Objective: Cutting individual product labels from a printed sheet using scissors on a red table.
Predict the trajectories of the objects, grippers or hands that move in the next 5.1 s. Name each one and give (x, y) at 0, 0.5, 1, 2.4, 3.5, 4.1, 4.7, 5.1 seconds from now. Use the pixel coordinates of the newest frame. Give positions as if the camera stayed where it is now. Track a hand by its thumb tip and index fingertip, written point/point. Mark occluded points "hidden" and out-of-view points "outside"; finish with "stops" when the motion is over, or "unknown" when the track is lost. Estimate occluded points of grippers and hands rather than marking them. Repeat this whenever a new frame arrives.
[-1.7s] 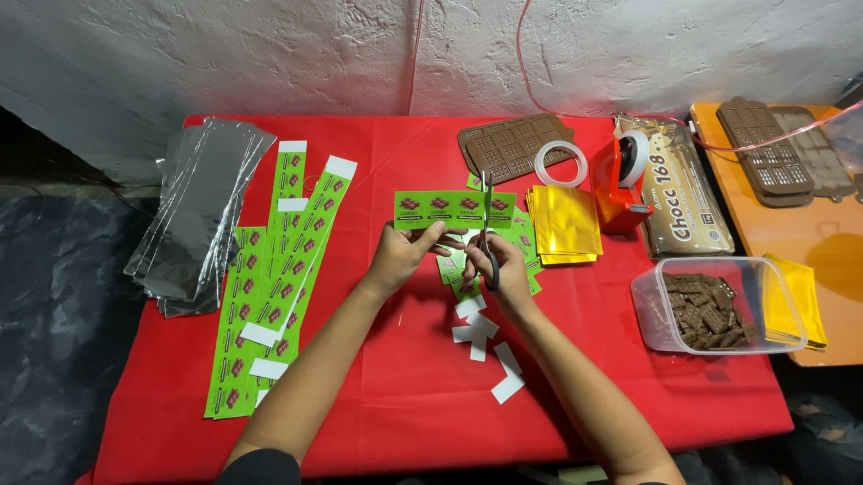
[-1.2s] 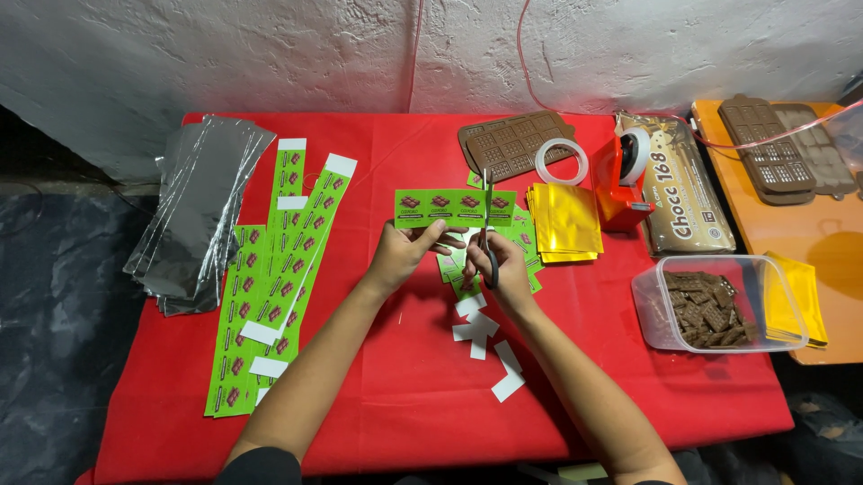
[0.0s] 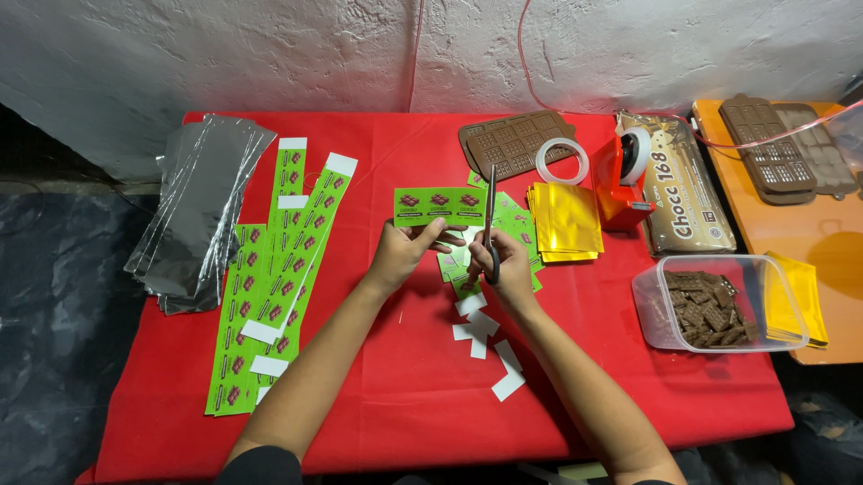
black-handled scissors: (488, 229) (511, 221) (484, 232) (471, 244) stops
short green label strip: (441, 206) (453, 213) (421, 180) (451, 203) stops
left hand: (449, 219)/(456, 223) (447, 215)/(456, 225) (406, 193)/(412, 198) (439, 210)/(443, 218) stops
right hand: (467, 244)/(470, 246) (489, 230)/(491, 236) (460, 247)/(461, 244) (452, 262)/(449, 258) stops

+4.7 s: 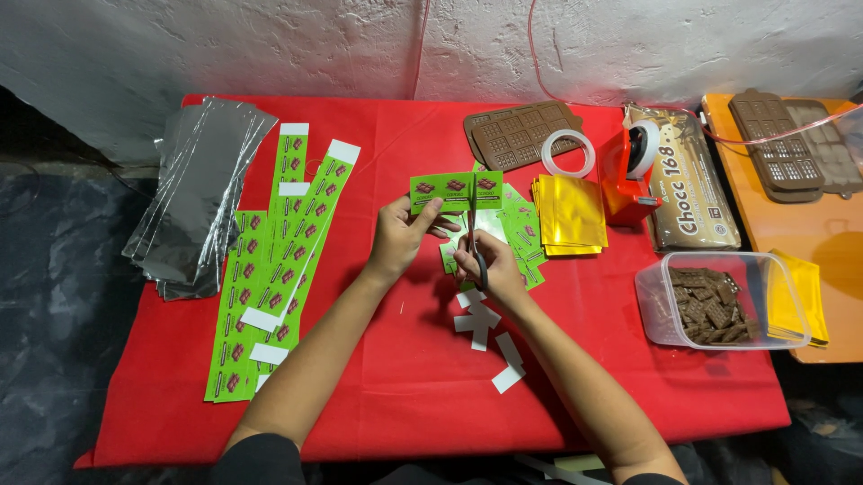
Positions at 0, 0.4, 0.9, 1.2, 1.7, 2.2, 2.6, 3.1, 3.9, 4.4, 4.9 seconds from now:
black-handled scissors: (473, 233) (473, 233) (479, 231) (478, 231) (478, 230) (480, 231) (482, 228) (482, 228) (483, 226) stops
left hand: (444, 199)/(448, 206) (443, 198)/(448, 208) (450, 202)/(453, 213) (450, 203)/(453, 212) (450, 202)/(453, 211) (454, 205)/(455, 214) stops
right hand: (449, 253)/(452, 252) (450, 254)/(453, 253) (457, 247)/(454, 249) (457, 247)/(456, 249) (456, 249)/(457, 248) (458, 245)/(457, 246) (462, 243)/(461, 245) (463, 242)/(462, 244) (465, 238)/(464, 243) stops

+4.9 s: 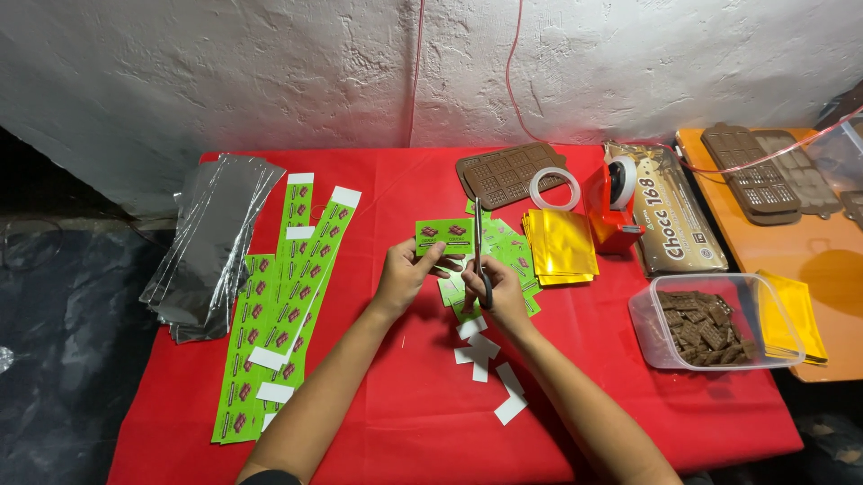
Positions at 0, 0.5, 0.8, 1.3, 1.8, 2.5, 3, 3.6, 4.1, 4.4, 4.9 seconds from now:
black-handled scissors: (479, 256) (505, 243) (509, 240) (461, 275) stops
short green label strip: (445, 237) (460, 244) (462, 242) (437, 216) (457, 235) stops
left hand: (449, 241)/(452, 249) (453, 245)/(453, 259) (451, 248)/(455, 249) (423, 229)/(426, 241) (449, 245)/(445, 258) (449, 243)/(446, 255) stops
right hand: (462, 272)/(465, 275) (483, 255)/(485, 257) (486, 253)/(488, 256) (441, 296)/(442, 288) stops

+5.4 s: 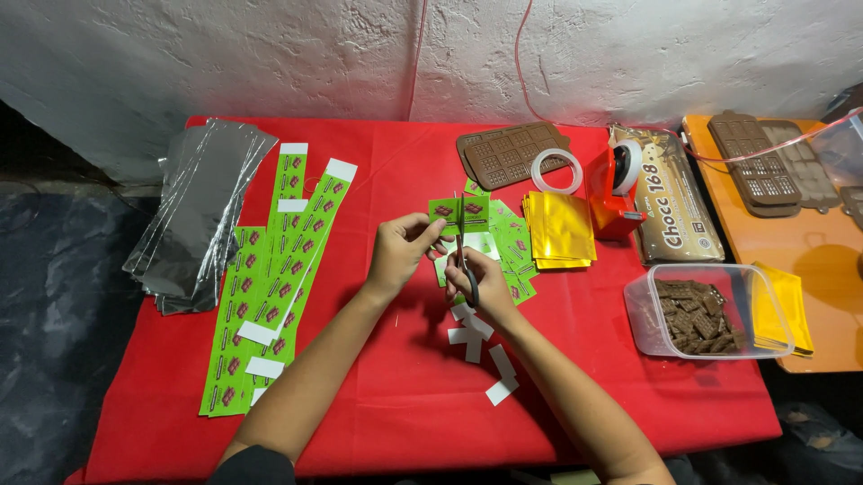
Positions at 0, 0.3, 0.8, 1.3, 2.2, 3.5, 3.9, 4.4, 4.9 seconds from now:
right hand: (440, 268)/(442, 268) (441, 269)/(443, 270) (442, 268)/(445, 270) (440, 267)/(445, 271) (445, 265)/(446, 268) (447, 261)/(447, 266) (447, 261)/(448, 265) (449, 262)/(450, 266) (454, 256)/(457, 258)

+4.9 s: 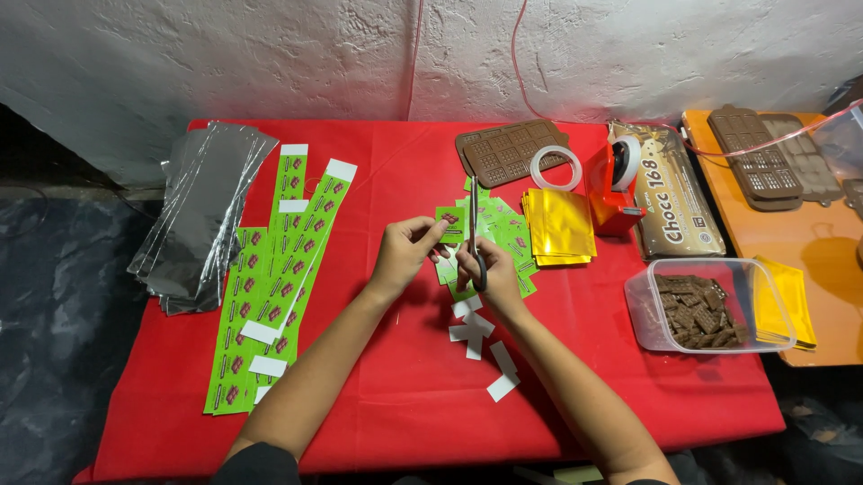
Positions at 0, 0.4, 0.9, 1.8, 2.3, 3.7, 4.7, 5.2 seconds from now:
black-handled scissors: (473, 237) (486, 229) (487, 241) (490, 240) (489, 238) (521, 207) (526, 207) (483, 236)
short green label strip: (450, 224) (459, 240) hidden hidden hidden hidden hidden hidden
long green label strip with white ends: (301, 251) (301, 251) (301, 251) (319, 256) (299, 251) (408, 201) (408, 194) (383, 187)
long green label strip with white ends: hidden hidden hidden (334, 260) (309, 264) stops
left hand: (446, 223)/(449, 233) (457, 240)/(459, 242) (371, 222)/(372, 217) (331, 216)/(311, 207) (287, 212)/(282, 207) (431, 203)/(437, 172) (439, 204)/(445, 228) (422, 199)/(425, 215)
right hand: (453, 253)/(456, 255) (469, 241)/(472, 246) (472, 251)/(482, 255) (471, 243)/(484, 246) (470, 244)/(481, 248) (491, 228)/(497, 214) (502, 222)/(506, 217) (462, 252)/(458, 249)

